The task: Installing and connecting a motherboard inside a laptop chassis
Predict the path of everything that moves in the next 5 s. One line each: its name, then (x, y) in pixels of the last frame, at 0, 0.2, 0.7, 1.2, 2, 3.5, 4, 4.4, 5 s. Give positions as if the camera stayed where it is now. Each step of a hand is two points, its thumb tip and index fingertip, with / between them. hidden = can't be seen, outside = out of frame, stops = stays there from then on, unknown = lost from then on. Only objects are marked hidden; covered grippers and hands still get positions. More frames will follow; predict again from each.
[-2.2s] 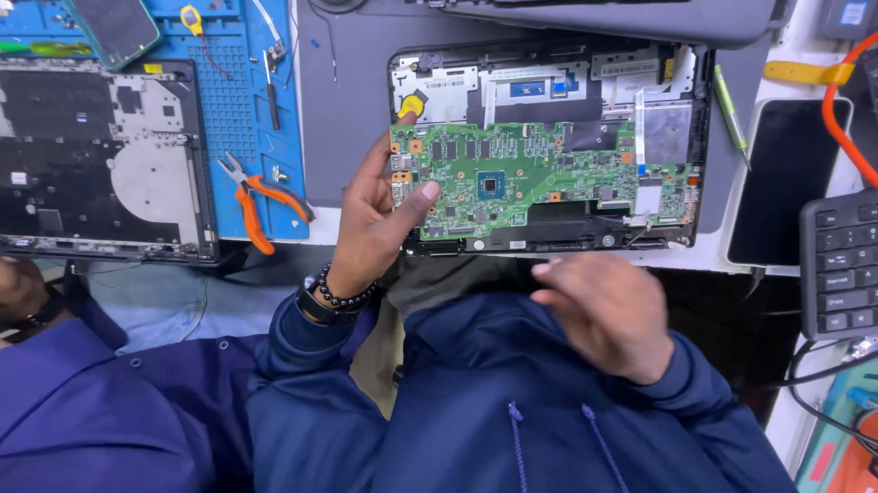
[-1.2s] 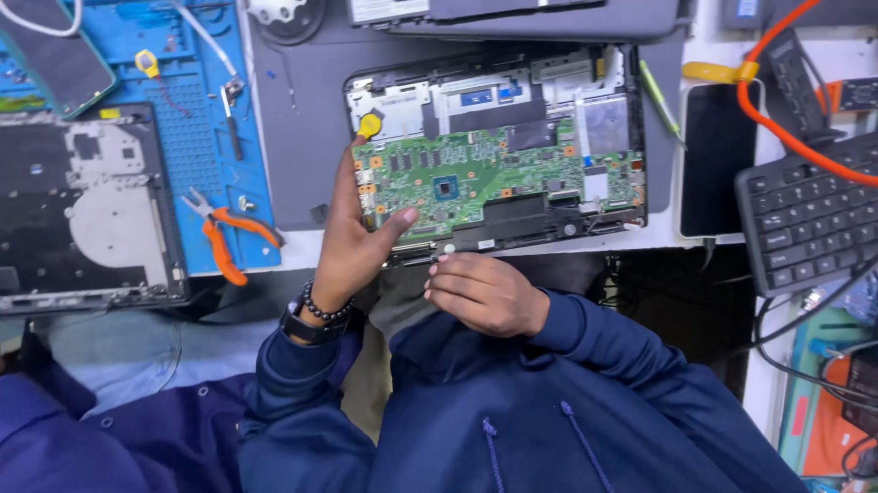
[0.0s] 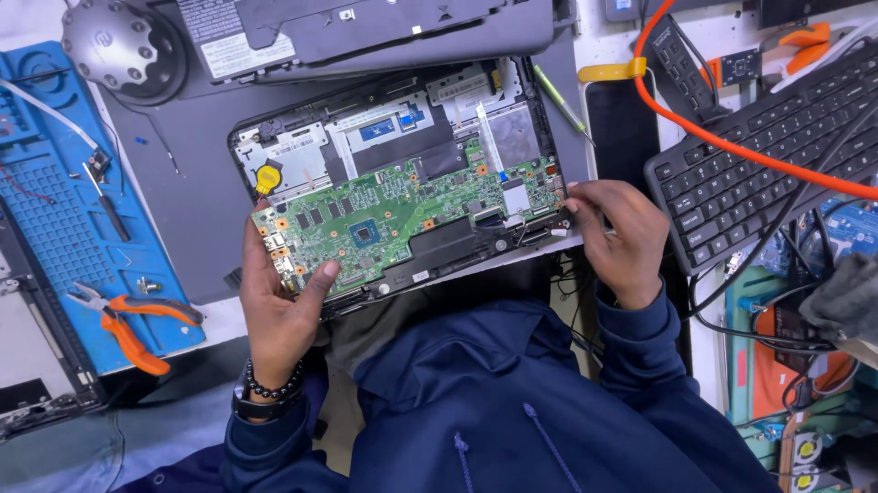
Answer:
left hand: (333, 262)/(255, 200) (336, 264)/(258, 202) (308, 248)/(252, 207) (305, 241)/(251, 201) (303, 249)/(246, 206) (288, 250)/(248, 198) (294, 255)/(256, 203) (296, 252)/(258, 196) (285, 237)/(242, 190)
right hand: (571, 193)/(568, 189) (559, 189)/(563, 176) (562, 184)/(564, 172) (565, 181)/(561, 169) (583, 185)/(570, 175) (547, 210)/(551, 201) (549, 212)/(549, 209) stops

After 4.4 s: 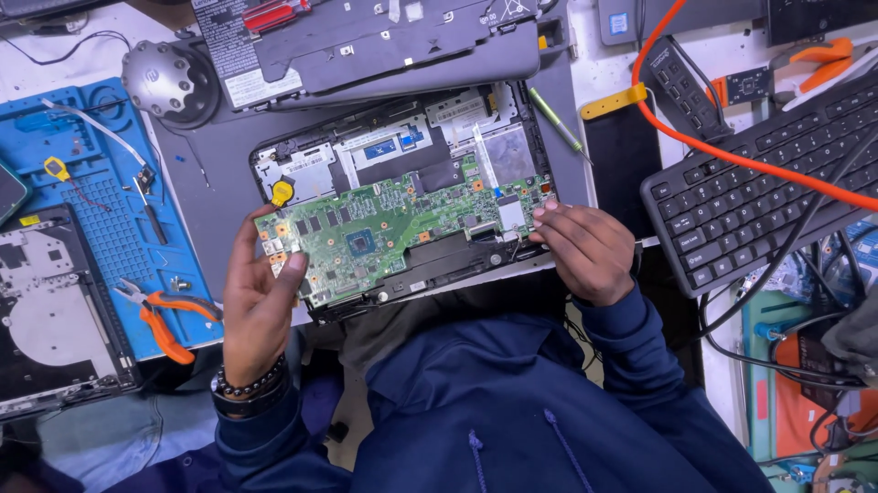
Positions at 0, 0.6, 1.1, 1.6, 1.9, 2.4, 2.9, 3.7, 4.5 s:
green laptop motherboard: (406, 222) (405, 215) (363, 230) (417, 223) (434, 200) (414, 198) (418, 190) (412, 210) (399, 207)
left hand: (296, 256)/(266, 205) (290, 243)/(255, 200) (261, 291)/(219, 262) (295, 274)/(248, 237) (316, 229)/(265, 192) (327, 229)/(272, 181) (441, 251)/(420, 155) (467, 230)/(459, 160) (456, 205)/(458, 158)
right hand: (530, 228)/(530, 226) (528, 229)/(530, 229) (538, 222)/(540, 216) (571, 215)/(574, 147) (553, 167)/(570, 131) (515, 155)/(518, 159) (530, 154)/(532, 161) (510, 168)/(508, 176) (497, 182)/(501, 180)

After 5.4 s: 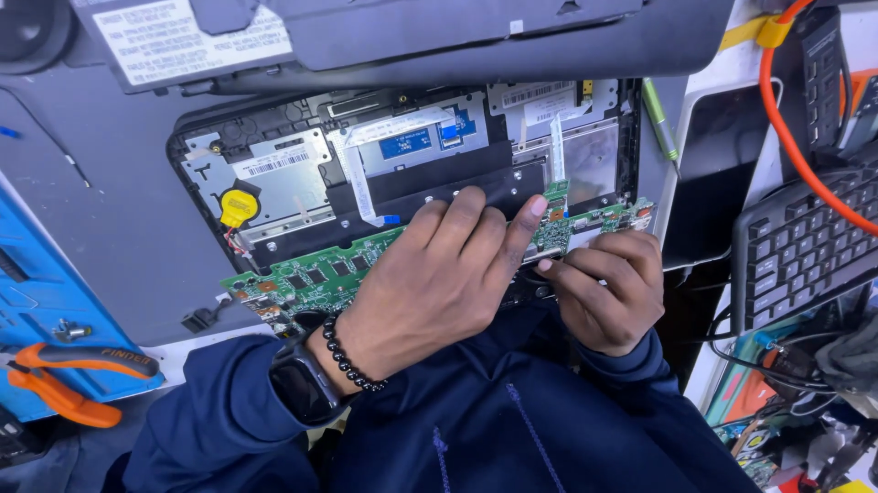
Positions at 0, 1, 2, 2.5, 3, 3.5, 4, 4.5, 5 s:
green laptop motherboard: (442, 253) (462, 258) (471, 262) (484, 255) (494, 270) (494, 290) (498, 286) (496, 280) (492, 280)
left hand: (504, 243)/(540, 197) (552, 264)/(523, 211) (553, 260)/(529, 209) (569, 262)/(524, 207) (561, 260)/(544, 218) (573, 279)/(565, 255) (571, 277)/(562, 253) (562, 266)/(553, 245) (561, 266)/(547, 243)
right hand: (552, 262)/(547, 265) (555, 273)/(555, 268) (557, 268)/(563, 267) (560, 275)/(558, 266) (570, 279)/(569, 270) (568, 264)/(567, 266) (556, 269)/(559, 273) (546, 269)/(552, 264) (540, 270)/(554, 272)

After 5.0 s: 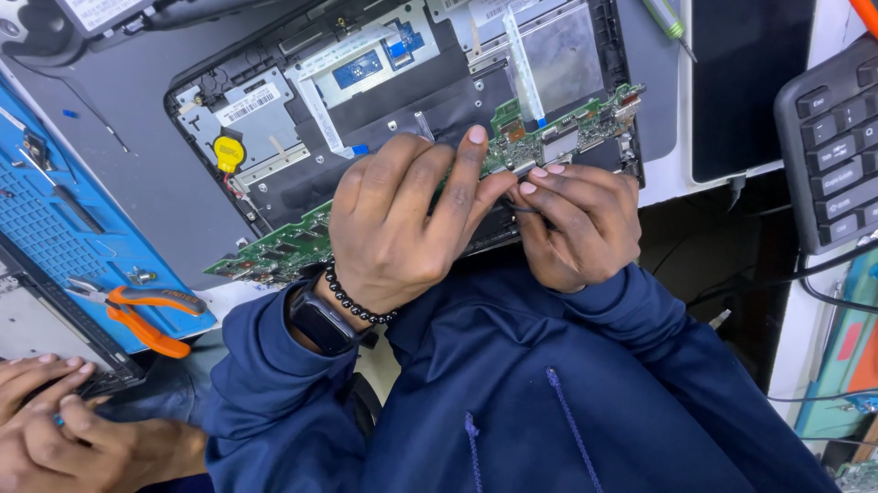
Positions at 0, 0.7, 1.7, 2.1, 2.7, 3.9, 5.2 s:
green laptop motherboard: (431, 186) (451, 183) stops
right hand: (516, 189)/(528, 187) (512, 185)/(524, 182) (515, 183)/(525, 175) (518, 185)/(539, 179) (515, 183)/(525, 173) (520, 182)/(528, 174) (533, 180)/(532, 176)

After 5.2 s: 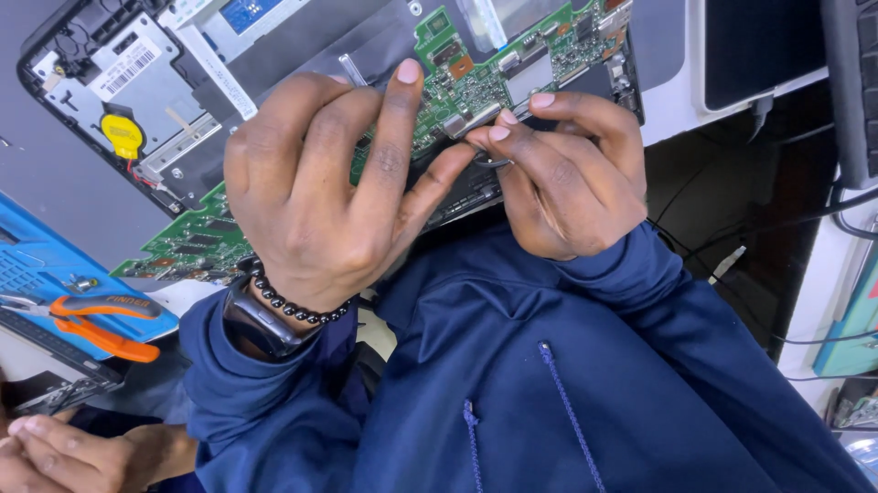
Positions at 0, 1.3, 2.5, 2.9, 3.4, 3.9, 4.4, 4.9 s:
green laptop motherboard: (387, 142) (398, 164) (404, 168) (404, 169) (406, 165) (398, 160) (398, 154) (388, 149)
black display cable with silver connector: (483, 122) (498, 135) (503, 144) (502, 147) (501, 146) (499, 151) (504, 155) (489, 160)
left hand: (476, 136)/(410, 74) (492, 132)/(425, 119) (490, 136)/(427, 125) (488, 142)/(428, 123) (489, 147)/(429, 112) (483, 147)/(422, 100) (482, 139)/(413, 104) (464, 155)/(411, 80)
right hand: (499, 130)/(495, 127) (511, 116)/(615, 26) (513, 125)/(574, 17) (521, 138)/(567, 18) (522, 138)/(566, 12) (508, 137)/(551, 30) (492, 116)/(548, 28) (485, 139)/(513, 36)

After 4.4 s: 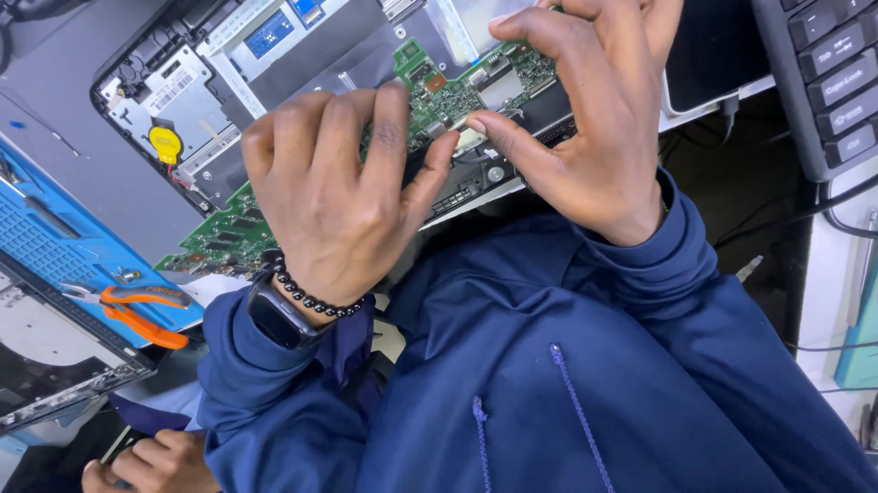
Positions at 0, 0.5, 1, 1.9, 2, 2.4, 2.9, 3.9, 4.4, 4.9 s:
green laptop motherboard: (381, 137) (377, 136) (376, 136) (376, 135) (377, 135) (371, 130) (372, 131) (355, 142) (357, 137) (358, 132)
black display cable with silver connector: (468, 131) (461, 140) (459, 142) (458, 145) (457, 145) (459, 148) (459, 147) (444, 140) hidden hidden
left hand: (456, 123)/(394, 94) (448, 144)/(397, 77) (449, 135)/(385, 110) (458, 136)/(396, 108) (458, 135)/(398, 96) (428, 143)/(400, 75) (444, 137)/(400, 82) (450, 140)/(436, 129) (451, 150)/(453, 126) (453, 169)/(450, 128)
right hand: (462, 102)/(505, 24) (457, 123)/(480, 33) (476, 115)/(482, 59) (465, 118)/(472, 64) (462, 118)/(471, 65) (472, 121)/(449, 51) (472, 114)/(450, 62) (470, 109)/(436, 43) (479, 75)/(454, 54) (471, 71)/(446, 53)

